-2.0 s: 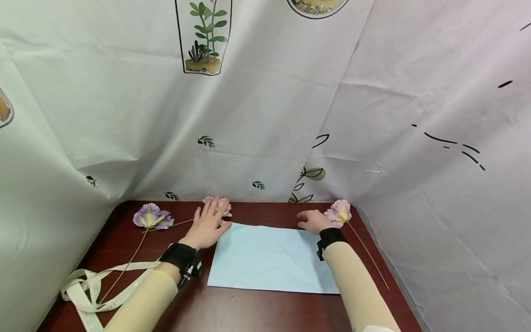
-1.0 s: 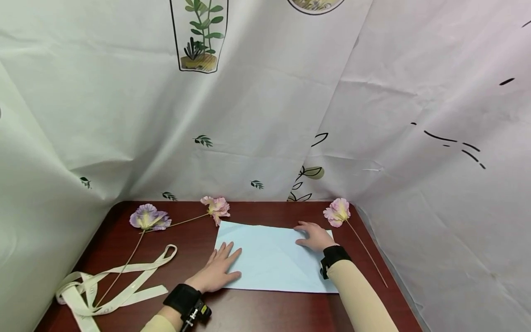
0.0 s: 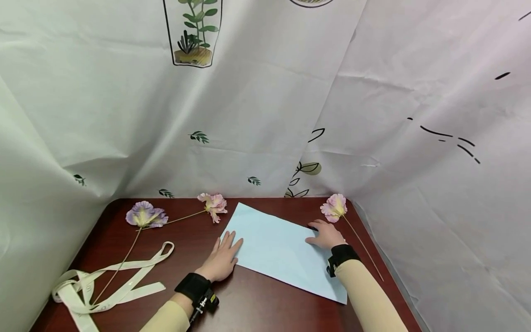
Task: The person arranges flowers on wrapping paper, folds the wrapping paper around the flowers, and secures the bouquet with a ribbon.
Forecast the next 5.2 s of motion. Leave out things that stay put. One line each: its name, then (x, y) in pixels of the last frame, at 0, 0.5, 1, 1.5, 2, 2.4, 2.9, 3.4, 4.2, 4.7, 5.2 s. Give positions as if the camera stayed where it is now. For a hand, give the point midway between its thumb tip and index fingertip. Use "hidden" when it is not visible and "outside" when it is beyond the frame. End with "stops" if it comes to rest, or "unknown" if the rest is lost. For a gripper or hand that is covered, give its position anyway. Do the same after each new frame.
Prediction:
blue and pink wrapping paper: (281, 250) (282, 249) (281, 248) (280, 248) (280, 247) (280, 248) (279, 245) (281, 248) (271, 255) stops
left hand: (239, 252) (247, 250) (250, 244) (262, 251) unknown
right hand: (309, 234) (310, 236) (310, 236) (309, 234) (304, 232) (303, 234) (300, 226) (294, 234) (286, 235) (305, 225) (305, 246)

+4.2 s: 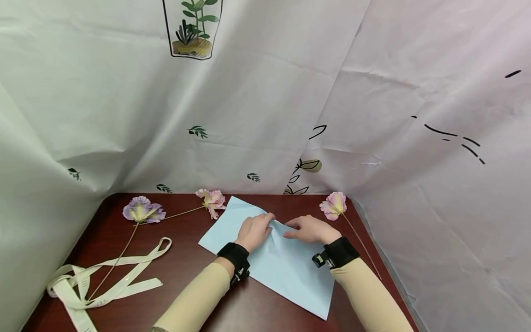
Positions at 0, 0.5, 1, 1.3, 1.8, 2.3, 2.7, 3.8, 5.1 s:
blue and pink wrapping paper: (270, 254) (270, 257) (268, 257) (270, 257) (280, 249) (280, 256) (280, 257) (278, 250) (278, 247)
left hand: (274, 225) (272, 228) (271, 228) (268, 229) (256, 240) (256, 252) (254, 254) (249, 254) (249, 242)
right hand: (285, 233) (305, 223) (304, 244) (307, 244) (310, 239) (311, 238) (313, 238) (317, 234) (324, 229)

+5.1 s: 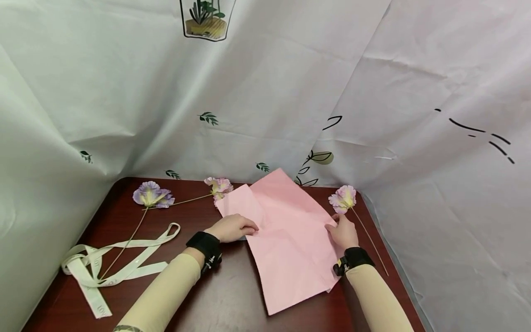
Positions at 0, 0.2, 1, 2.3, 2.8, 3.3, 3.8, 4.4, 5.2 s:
blue and pink wrapping paper: (285, 239) (285, 237) (283, 243) (276, 244) (277, 243) (276, 243) (275, 243) (274, 238) (273, 238)
left hand: (257, 233) (259, 231) (266, 239) (256, 240) (255, 239) (253, 238) (252, 237) (250, 234) unknown
right hand: (333, 223) (335, 222) (305, 240) (298, 234) (301, 233) unknown

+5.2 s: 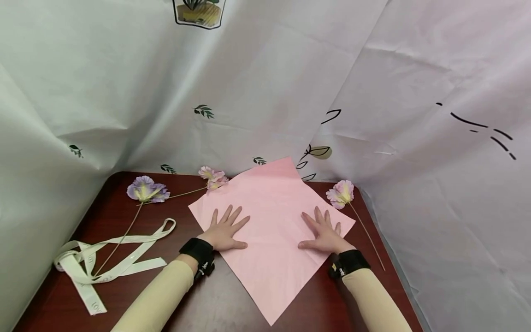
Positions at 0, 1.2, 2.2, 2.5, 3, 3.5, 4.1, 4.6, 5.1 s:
pink artificial flower: (212, 181) (212, 181) (212, 181) (212, 181) (214, 178) (220, 173) (233, 161) (259, 167) (274, 173)

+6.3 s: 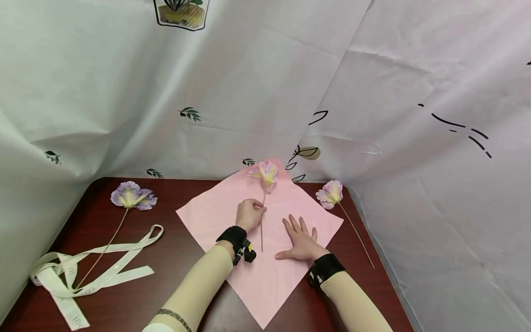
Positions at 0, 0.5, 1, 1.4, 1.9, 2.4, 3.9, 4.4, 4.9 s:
left hand: (266, 209) (264, 217) (264, 216) (264, 216) (265, 216) (264, 214) (252, 235) stops

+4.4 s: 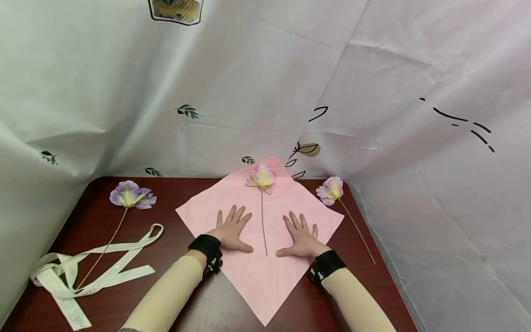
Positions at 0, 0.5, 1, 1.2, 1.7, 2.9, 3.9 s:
pink artificial flower: (332, 193) (332, 193) (332, 193) (332, 193) (332, 192) (331, 166) (268, 171)
right hand: (281, 237) (281, 236) (313, 215) (354, 212) (362, 226) (326, 212) (269, 221)

